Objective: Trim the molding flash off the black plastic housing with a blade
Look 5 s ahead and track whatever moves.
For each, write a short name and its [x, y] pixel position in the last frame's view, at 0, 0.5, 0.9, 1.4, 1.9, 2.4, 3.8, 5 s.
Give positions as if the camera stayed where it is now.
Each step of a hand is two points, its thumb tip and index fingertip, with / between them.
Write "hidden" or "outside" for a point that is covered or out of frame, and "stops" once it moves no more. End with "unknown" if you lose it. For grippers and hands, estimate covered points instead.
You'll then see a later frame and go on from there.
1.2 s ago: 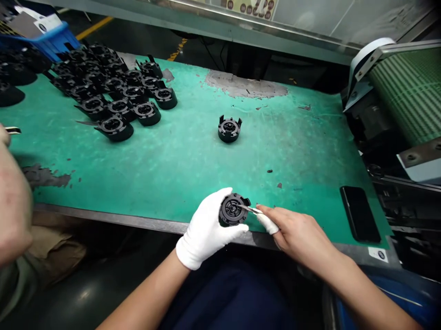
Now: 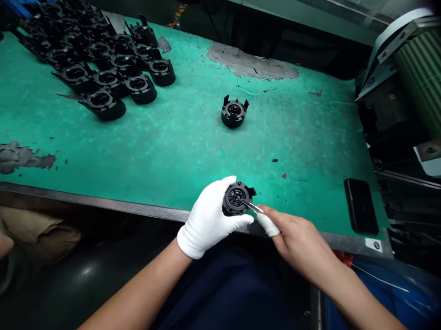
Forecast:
left hand: [253, 220]/[235, 179] [255, 216]/[242, 186] [252, 212]/[241, 183] [261, 218]/[241, 186] [260, 216]/[239, 185] [263, 213]/[244, 192] [261, 222]/[242, 184] [259, 220]/[245, 189]
right hand: [270, 225]/[255, 209] [267, 213]/[258, 202] [268, 211]/[260, 198] [266, 219]/[258, 217] [276, 226]/[264, 213] [276, 226]/[267, 211] [272, 232]/[256, 221] [271, 227]/[257, 216]

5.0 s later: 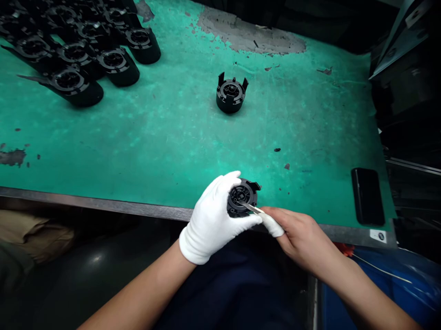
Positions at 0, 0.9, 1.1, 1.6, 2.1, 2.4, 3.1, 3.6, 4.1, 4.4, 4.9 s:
black round plastic housing: [242, 197] [231, 186] [232, 186] [236, 188] [236, 190] [228, 191] [234, 189] [234, 188] [224, 190] [225, 191] [224, 195]
slim metal trimming knife: [254, 210] [252, 194] [251, 184] [251, 184] [248, 182] [249, 195] [246, 203] [246, 202] [235, 215] [224, 233] [297, 214]
left hand: [259, 218]/[244, 184] [243, 202]/[230, 158] [241, 199]/[229, 158] [245, 196]/[229, 163] [245, 196]/[228, 164] [233, 205]/[225, 159] [240, 206]/[243, 164] [239, 207]/[244, 168] [237, 201]/[216, 171] [243, 203]/[217, 172] [234, 207]/[222, 173]
right hand: [273, 224]/[257, 213] [273, 201]/[258, 190] [272, 192]/[258, 181] [265, 193]/[255, 181] [266, 194]/[257, 184] [270, 207]/[255, 197] [266, 211]/[248, 204] [272, 207]/[251, 204] [239, 233]/[228, 229] [227, 253]/[220, 260] [299, 233]/[277, 243]

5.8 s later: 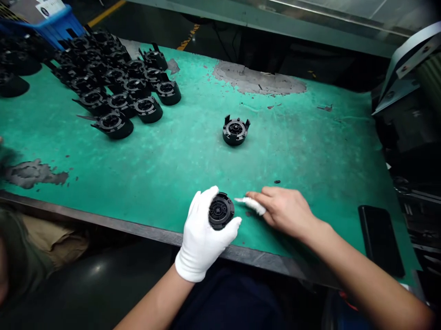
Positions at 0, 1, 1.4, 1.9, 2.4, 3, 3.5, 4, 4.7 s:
black round plastic housing: [220, 211] [220, 259] [224, 263] [230, 265] [229, 258] [228, 257] [221, 262] [213, 268] [217, 254]
slim metal trimming knife: [240, 200] [245, 244] [247, 266] [250, 279] [238, 260] [238, 258] [237, 263] [236, 268] [230, 254]
left hand: [234, 217]/[218, 191] [223, 255]/[220, 240] [241, 273]/[228, 253] [222, 266]/[231, 253] [223, 265]/[224, 246] [221, 265]/[222, 247] unknown

